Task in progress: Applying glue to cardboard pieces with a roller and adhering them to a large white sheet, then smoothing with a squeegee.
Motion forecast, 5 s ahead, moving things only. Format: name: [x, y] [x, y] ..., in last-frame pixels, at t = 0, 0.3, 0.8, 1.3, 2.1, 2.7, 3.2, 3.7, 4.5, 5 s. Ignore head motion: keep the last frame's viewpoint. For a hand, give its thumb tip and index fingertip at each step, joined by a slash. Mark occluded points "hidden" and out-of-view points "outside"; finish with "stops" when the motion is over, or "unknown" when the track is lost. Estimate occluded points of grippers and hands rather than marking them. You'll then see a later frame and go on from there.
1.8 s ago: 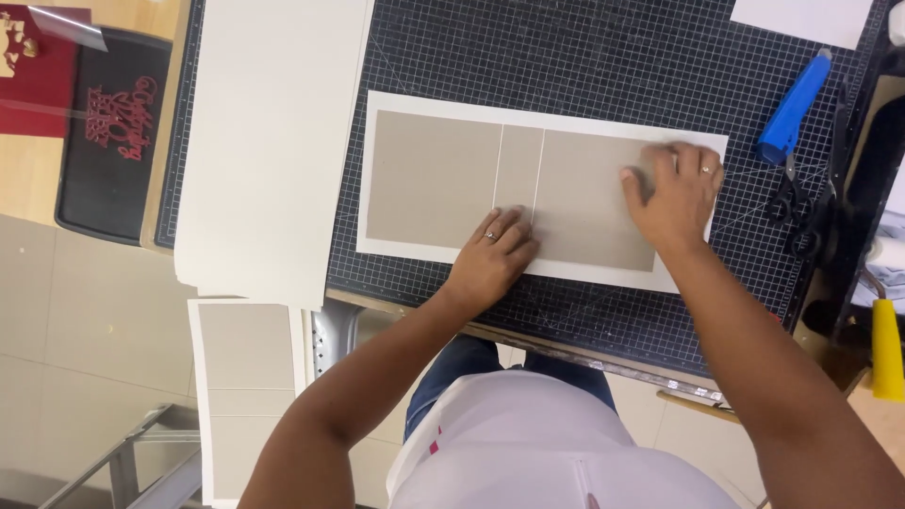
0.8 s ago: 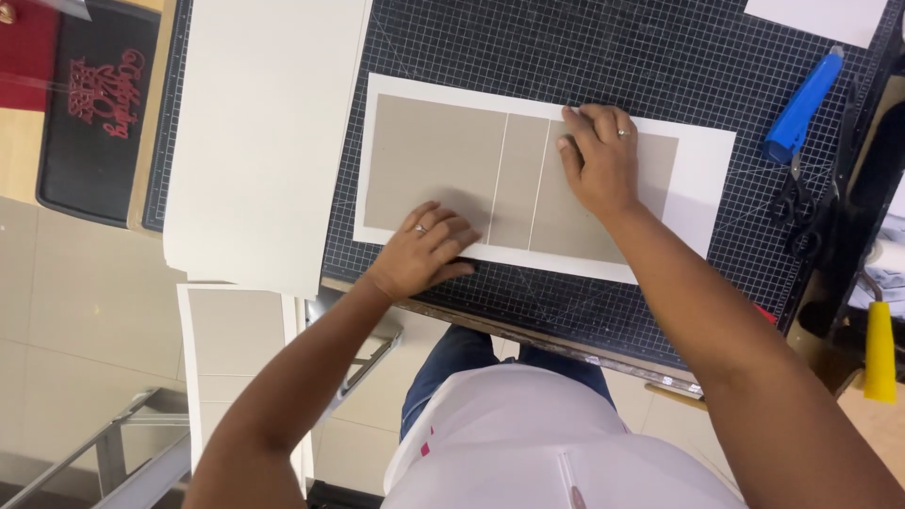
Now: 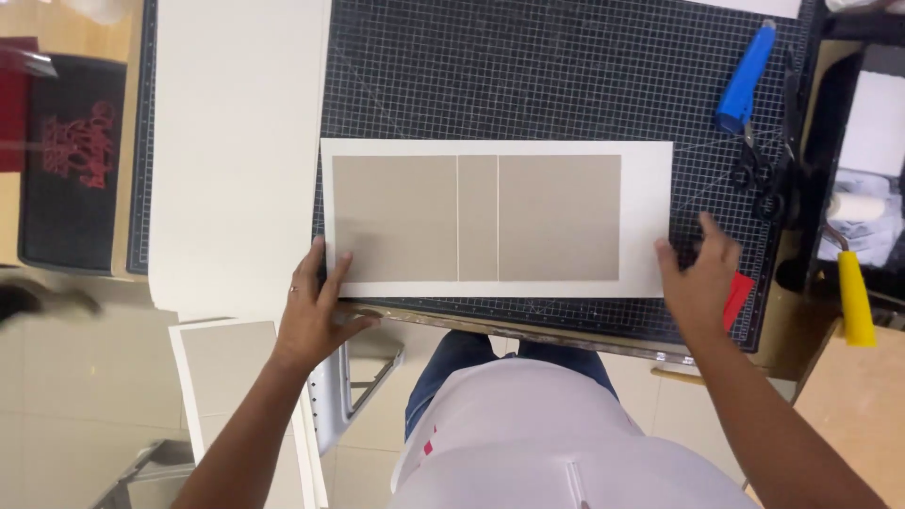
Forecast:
white sheet with glued cardboard panels: [498, 219] [497, 223] [528, 206] [539, 189] [508, 165] [500, 150] stops
red squeegee: [735, 300] [735, 300] [735, 300] [735, 300] [735, 300] [740, 291] [570, 131] [618, 64] [497, 91] [497, 95]
left hand: [374, 320]/[349, 253] [392, 309]/[345, 247] [414, 326]/[377, 270] [469, 285]/[451, 260] [355, 64]/outside [490, 188]/[477, 135] [466, 170]/[454, 126] [466, 171]/[462, 130] [476, 153]/[475, 118] [482, 154]/[473, 118]
right hand: [658, 248]/[705, 215] [620, 274]/[675, 242] [711, 235]/[773, 173] [762, 164]/[844, 87] [796, 90]/[819, 80] [719, 295]/[752, 293] [582, 157]/[584, 149] [614, 88]/[640, 65] [518, 102]/[503, 89] [519, 107]/[506, 93]

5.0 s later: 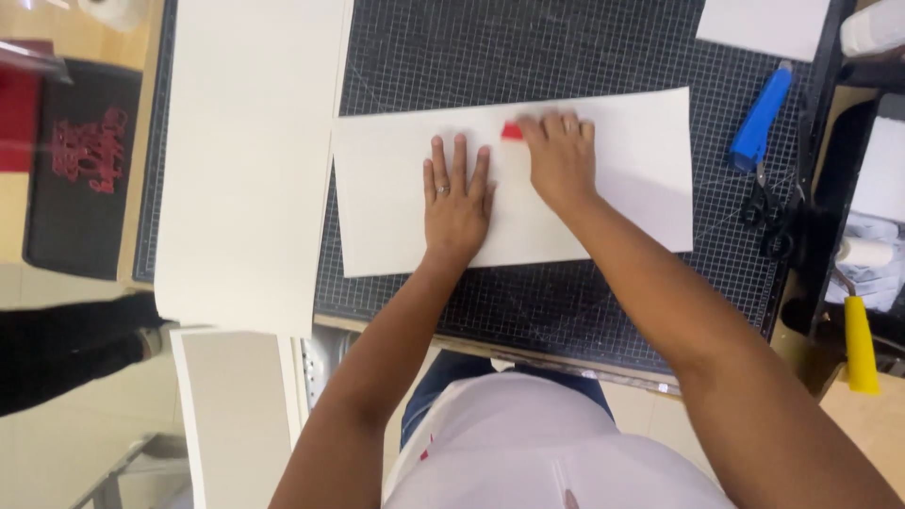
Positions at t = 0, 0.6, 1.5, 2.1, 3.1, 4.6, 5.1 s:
red squeegee: [515, 131] [535, 248] [605, 100] [674, 213] [616, 217] [507, 124] [507, 141]
left hand: [494, 185]/[488, 148] [492, 188]/[485, 150] [570, 212]/[568, 164] [595, 185]/[593, 141] [548, 194]/[536, 148] [485, 195]/[478, 155] [486, 196]/[479, 156]
right hand: [533, 140]/[521, 125] [557, 252]/[539, 242] [611, 107]/[605, 93] [657, 223]/[674, 209] [622, 223]/[614, 214] [526, 137]/[520, 122] [525, 147]/[520, 137]

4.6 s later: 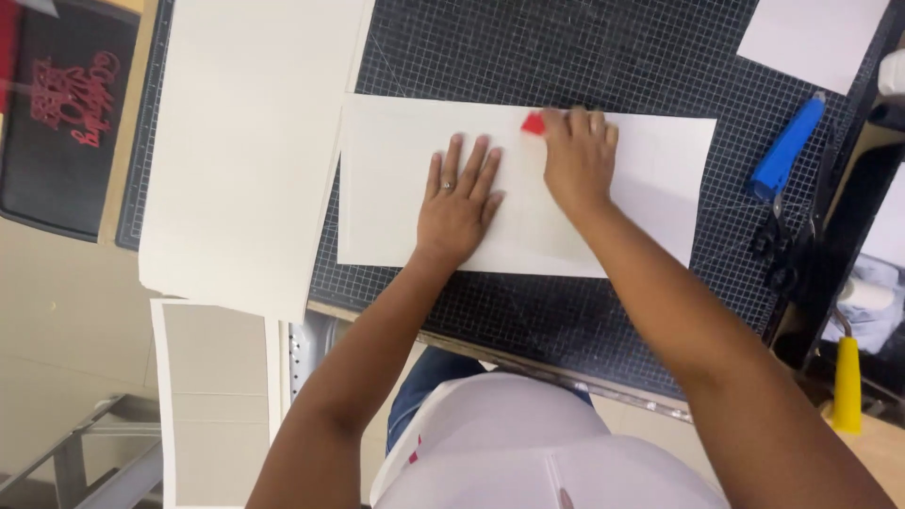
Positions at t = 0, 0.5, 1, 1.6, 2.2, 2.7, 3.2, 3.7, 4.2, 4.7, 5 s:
red squeegee: [536, 124] [535, 141] [519, 259] [629, 244] [551, 224] [521, 191] [581, 224] [532, 229] [538, 168] [573, 156] [530, 170]
left hand: [502, 195]/[498, 151] [502, 195]/[500, 153] [508, 198]/[501, 154] [566, 227]/[564, 181] [510, 197]/[511, 155] [495, 194]/[505, 157] stops
right hand: [549, 138]/[546, 122] [548, 149]/[545, 138] [537, 266]/[522, 254] [636, 250]/[634, 237] [562, 234]/[549, 224] [532, 201]/[528, 190] [570, 221]/[591, 227] [524, 231]/[538, 243] [528, 176]/[545, 184] [582, 172]/[587, 145] [539, 177]/[539, 166]

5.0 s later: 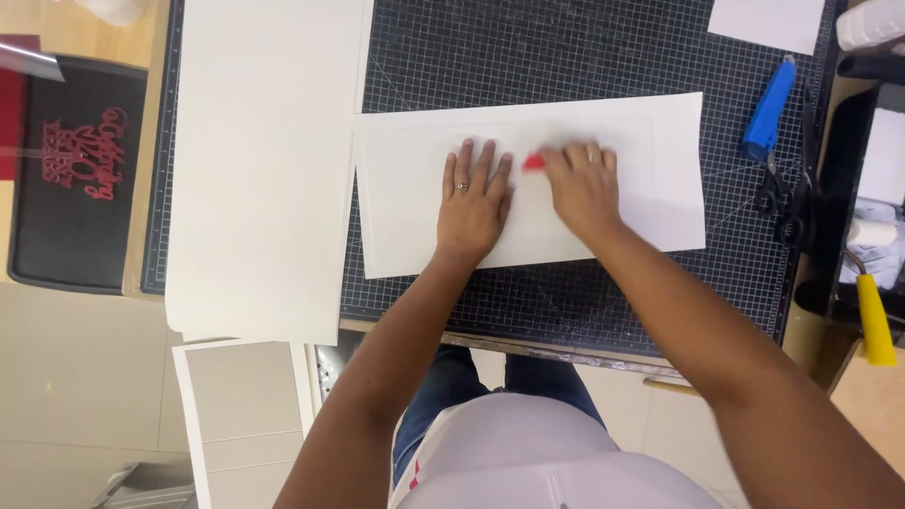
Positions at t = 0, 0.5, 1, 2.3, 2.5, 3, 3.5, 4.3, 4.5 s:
red squeegee: [536, 163] [543, 236] [541, 200] [629, 152] [620, 99] [683, 220] [659, 161] [649, 189] [620, 150]
left hand: [510, 190]/[509, 157] [510, 189]/[509, 156] [508, 188]/[508, 157] [599, 216]/[596, 176] [603, 212]/[599, 169] [617, 194]/[612, 154] [636, 186]/[627, 147] [578, 193]/[557, 151] [577, 196]/[556, 156]
right hand: [546, 168]/[544, 157] [551, 241]/[547, 227] [551, 207]/[549, 193] [636, 155]/[637, 147] [628, 106]/[627, 88] [674, 212]/[686, 209] [647, 152]/[661, 166] [658, 199]/[650, 190] [624, 157]/[622, 146]

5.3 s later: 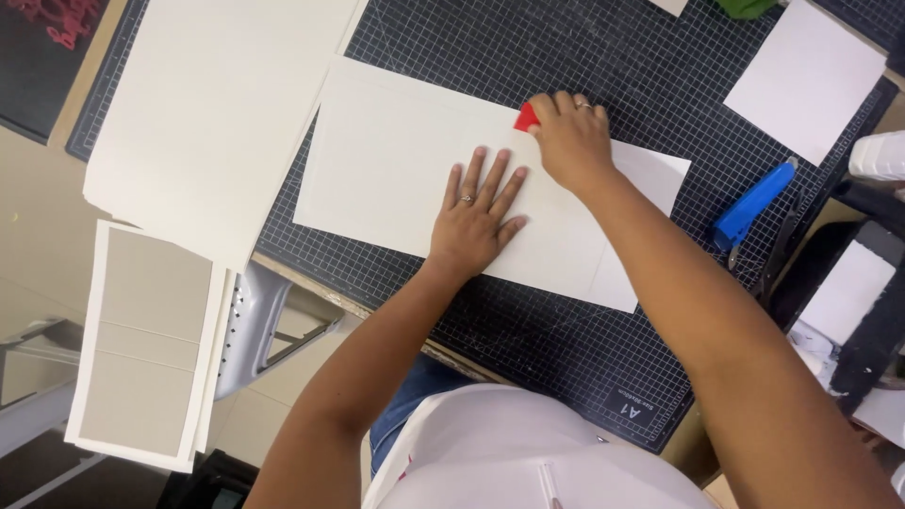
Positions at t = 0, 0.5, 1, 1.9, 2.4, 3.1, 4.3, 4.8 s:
white sheet with glued cardboard panels: [488, 188] [488, 188] [488, 188] [488, 188] [488, 188] [488, 188] [503, 192] [509, 225]
red squeegee: [529, 117] [537, 153] [488, 259] [612, 147] [556, 136] [480, 220] [692, 316] [658, 348]
left hand: [526, 221]/[523, 168] [471, 191]/[477, 149] [475, 196]/[480, 151] [531, 239]/[533, 194] [519, 333]/[520, 285] [518, 329]/[519, 286] [364, 162]/[312, 134] [385, 217]/[322, 188]
right hand: [533, 126]/[536, 108] [546, 166]/[548, 133] [509, 269]/[494, 250] [622, 156]/[624, 140] [565, 144]/[567, 123] [499, 227]/[485, 214] [682, 318]/[717, 287] [542, 295]/[552, 258]

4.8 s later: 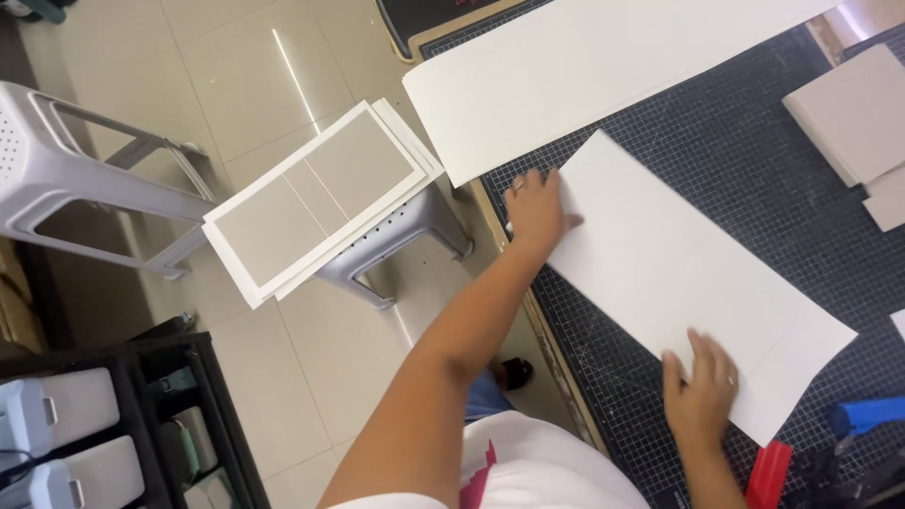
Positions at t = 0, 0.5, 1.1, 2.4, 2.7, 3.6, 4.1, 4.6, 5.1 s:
white sheet with glued cardboard panels: [676, 283] [606, 310] [298, 199] stops
long white paper sheet: [622, 49] [622, 49] [622, 49] [622, 49] outside [395, 119] [501, 121] [682, 208] [790, 252]
left hand: [583, 219]/[554, 173] [469, 279]/[465, 268] [171, 288]/[171, 275] [419, 141]/[423, 116] [413, 136]/[389, 117] unknown
right hand: [668, 353]/[691, 331] [556, 386]/[549, 382] [387, 226]/[382, 230] [441, 176]/[444, 150] [442, 159]/[439, 162] [569, 128]/[570, 139] [664, 329]/[676, 338] [764, 439]/[770, 448] outside

